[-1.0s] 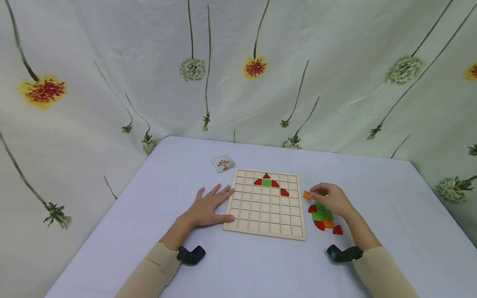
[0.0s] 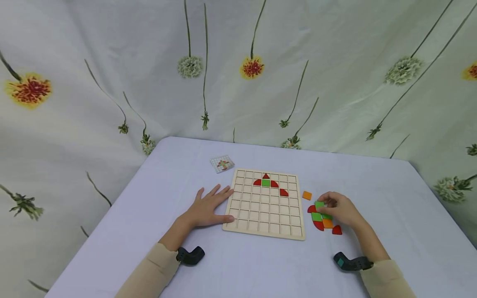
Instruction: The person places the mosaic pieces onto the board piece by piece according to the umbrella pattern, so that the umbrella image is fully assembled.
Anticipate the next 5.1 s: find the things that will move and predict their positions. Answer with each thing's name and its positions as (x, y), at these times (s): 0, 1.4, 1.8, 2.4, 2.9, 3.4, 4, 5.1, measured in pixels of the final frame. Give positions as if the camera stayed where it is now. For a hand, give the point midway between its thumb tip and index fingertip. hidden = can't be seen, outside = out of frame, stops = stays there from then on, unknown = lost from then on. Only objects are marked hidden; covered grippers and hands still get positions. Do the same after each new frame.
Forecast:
green square tile: (320, 206) (293, 194) (283, 192) (276, 192) stops
right hand: (307, 205) (282, 189) (272, 188) (266, 188) (265, 188) (280, 186) (297, 189) (298, 193)

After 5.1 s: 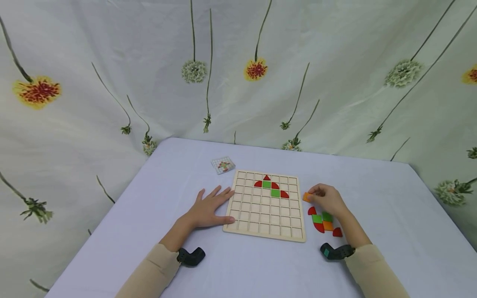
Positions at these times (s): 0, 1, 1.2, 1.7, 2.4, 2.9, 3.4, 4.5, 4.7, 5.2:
orange square tile: (308, 197) (291, 191) (285, 190) (274, 189) (266, 191) stops
right hand: (298, 195) (281, 188) (277, 188) (265, 186) (257, 188) (258, 188) (268, 188) (303, 203) (309, 206) (317, 214)

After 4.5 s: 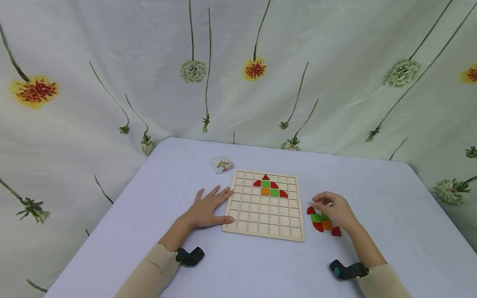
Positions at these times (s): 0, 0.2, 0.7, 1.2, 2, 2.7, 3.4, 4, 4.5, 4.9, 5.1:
green square tile: (326, 217) (326, 217) (326, 217) (326, 216) (313, 204) (290, 194) (272, 190) (258, 190) stops
right hand: (302, 202) (308, 205) (316, 213) (317, 215) (304, 201) (281, 191) (263, 188) (250, 185) (247, 187) (249, 188) (252, 189)

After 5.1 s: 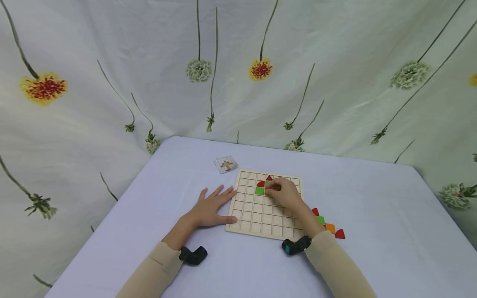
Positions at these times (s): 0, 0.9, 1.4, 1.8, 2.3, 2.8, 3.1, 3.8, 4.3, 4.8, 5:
red quarter-circle tile: (315, 211) (315, 211) (315, 211) (315, 211) (315, 212) (313, 210) (307, 205) (288, 197) (275, 195) (263, 192) (261, 191)
right hand: (256, 190) (283, 197) (299, 203) (304, 208) (305, 211) (304, 207) (299, 202) (280, 194) (267, 192) (257, 189) (253, 188)

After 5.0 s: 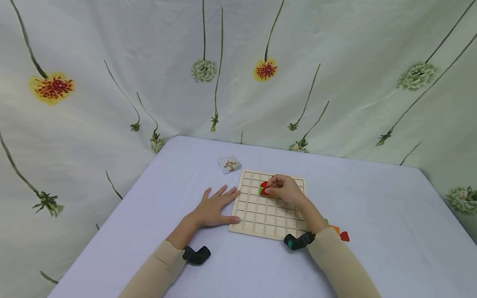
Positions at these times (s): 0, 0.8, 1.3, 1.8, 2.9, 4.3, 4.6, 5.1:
red quarter-circle tile: (265, 191) (255, 190) stops
green square tile: (324, 222) (324, 222) (324, 222) (324, 222) (324, 222) (325, 223) (322, 220) (305, 209)
right hand: (257, 188) (246, 186) (247, 187) (262, 190) (299, 202) (314, 223) (312, 218) (296, 207)

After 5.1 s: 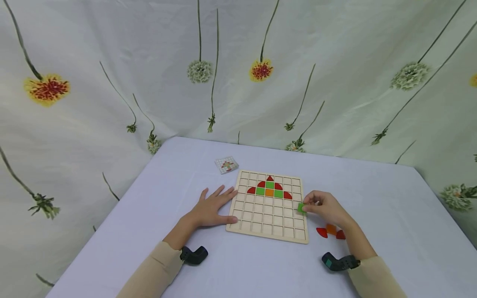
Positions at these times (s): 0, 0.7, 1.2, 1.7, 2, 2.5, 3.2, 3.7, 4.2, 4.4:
green square tile: (302, 209) (276, 201) (269, 201) stops
right hand: (293, 206) (268, 197) (260, 197) (259, 198) (261, 199) (280, 204) (315, 218) (320, 227) (320, 223) (316, 220)

